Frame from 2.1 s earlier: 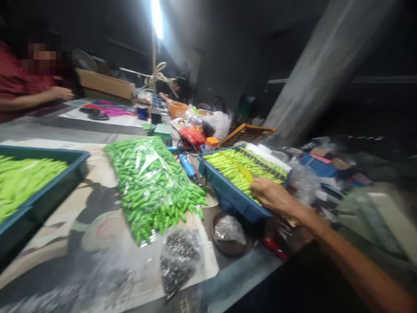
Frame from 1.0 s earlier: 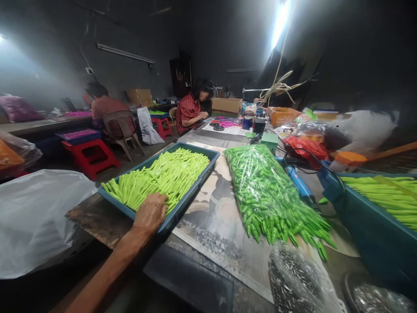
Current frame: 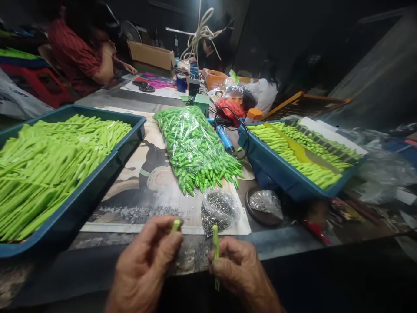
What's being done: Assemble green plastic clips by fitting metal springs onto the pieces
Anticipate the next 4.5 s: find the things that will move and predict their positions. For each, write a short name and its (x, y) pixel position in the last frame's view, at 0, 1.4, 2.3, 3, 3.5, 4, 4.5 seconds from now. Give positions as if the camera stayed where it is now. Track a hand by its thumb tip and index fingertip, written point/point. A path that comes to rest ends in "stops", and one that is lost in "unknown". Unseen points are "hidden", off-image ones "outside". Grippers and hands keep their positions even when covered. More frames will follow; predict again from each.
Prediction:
lime green plastic leg with metal tip: (216, 254) (227, 281) (250, 289) (259, 268) (250, 262) (199, 234) (157, 235)
lime green plastic leg: (176, 227) (224, 280) (245, 288) (254, 265) (245, 260) (195, 232) (154, 235)
left hand: (175, 242)/(167, 219) (229, 251)/(227, 255) (259, 258)/(248, 267) (267, 269)/(259, 280) (252, 267)/(250, 277) (193, 251)/(191, 259) (154, 247)/(156, 255)
right hand: (212, 262)/(211, 262) (219, 282)/(218, 239) (253, 249)/(247, 250) (261, 236)/(254, 234) (254, 233)/(247, 231) (205, 221)/(199, 221) (158, 228)/(154, 228)

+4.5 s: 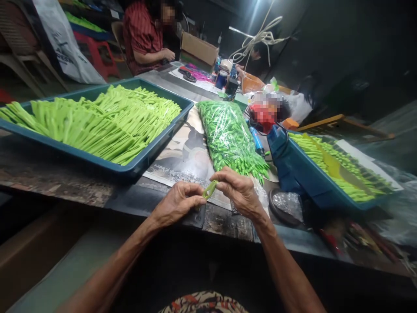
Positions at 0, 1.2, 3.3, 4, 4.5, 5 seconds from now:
lime green plastic leg with metal tip: (210, 190) (231, 207) (245, 209) (249, 218) (248, 220) (245, 221)
lime green plastic leg: (208, 189) (229, 206) (244, 207) (248, 216) (247, 217) (244, 219)
green pointed plastic cap: hidden hidden (268, 191) (263, 211) (261, 215) (259, 217)
left hand: (206, 198)/(205, 205) (234, 214)/(233, 208) (243, 215)/(248, 208) (248, 222)/(251, 224) (248, 224)/(249, 229) (247, 224)/(245, 232)
right hand: (215, 183)/(211, 183) (240, 203)/(232, 205) (278, 183)/(270, 190) (273, 204)/(265, 211) (272, 209)/(264, 216) (270, 211)/(262, 219)

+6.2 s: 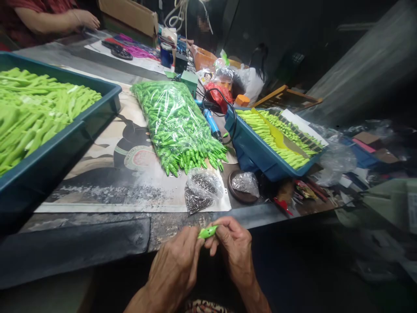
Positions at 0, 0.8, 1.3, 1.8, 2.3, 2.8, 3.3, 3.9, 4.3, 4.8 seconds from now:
green pointed plastic cap: (208, 232) (209, 267) (209, 263) (203, 235) (197, 226) (195, 206) (197, 191) (196, 191) (197, 194) (193, 201)
left hand: (199, 241)/(203, 242) (195, 276)/(200, 278) (193, 274)/(201, 272) (194, 246)/(201, 241) (195, 237)/(197, 233) (197, 214)/(196, 215) (200, 196)/(197, 201) (197, 197)/(197, 200) (194, 205)/(199, 200) (193, 209)/(192, 205)
right hand: (218, 224)/(213, 228) (206, 270)/(202, 271) (205, 268)/(198, 265) (217, 189)/(212, 191) (209, 188)/(205, 192) (210, 187)/(205, 191) (211, 185)/(208, 190) (204, 194)/(207, 203) (201, 196)/(207, 206) (211, 184)/(206, 187)

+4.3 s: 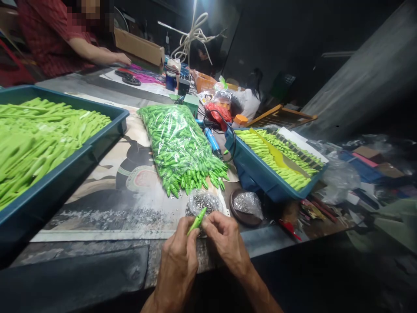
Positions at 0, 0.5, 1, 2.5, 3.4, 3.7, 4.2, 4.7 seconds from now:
lime green plastic leg with metal tip: hidden hidden hidden hidden (183, 236) (190, 231) hidden hidden
lime green plastic leg: hidden hidden hidden hidden (182, 235) (190, 230) hidden hidden
green pointed plastic cap: (199, 218) (195, 226) (193, 227) (198, 208) (195, 220) (198, 221) (198, 224) (163, 224)
left hand: (195, 231)/(200, 225) (195, 236)/(193, 230) (195, 238)/(192, 231) (203, 216)/(197, 213) (194, 230)/(197, 222) (193, 235)/(199, 222) (201, 230)/(203, 229) (168, 230)/(171, 229)
right hand: (203, 221)/(209, 232) (213, 207)/(208, 210) (207, 208)/(201, 210) (208, 221)/(199, 226) (202, 225)/(199, 224) (203, 225)/(203, 227) (202, 221)/(199, 216) (182, 221)/(169, 215)

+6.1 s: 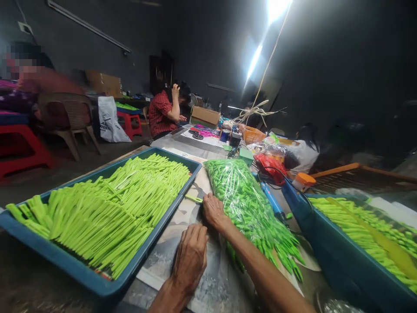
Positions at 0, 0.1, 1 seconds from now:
green pointed plastic cap: (199, 201) (199, 201) (209, 202)
right hand: (203, 207)/(204, 201) (203, 207)/(204, 200) (248, 208)/(247, 205)

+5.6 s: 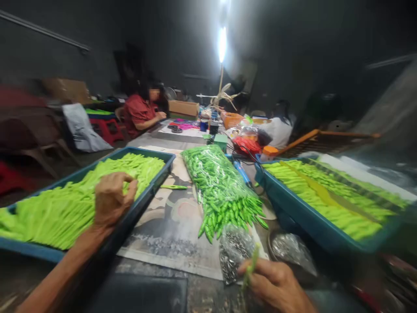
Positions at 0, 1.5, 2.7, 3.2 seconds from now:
lime green plastic leg with metal tip: (251, 265) outside outside outside
left hand: (138, 182)/(134, 184) (248, 297)/(244, 297) (262, 299)/outside (265, 302)/outside
right hand: (249, 272)/(239, 281) outside/(238, 279) (259, 294)/(246, 283) (259, 294)/(251, 289)

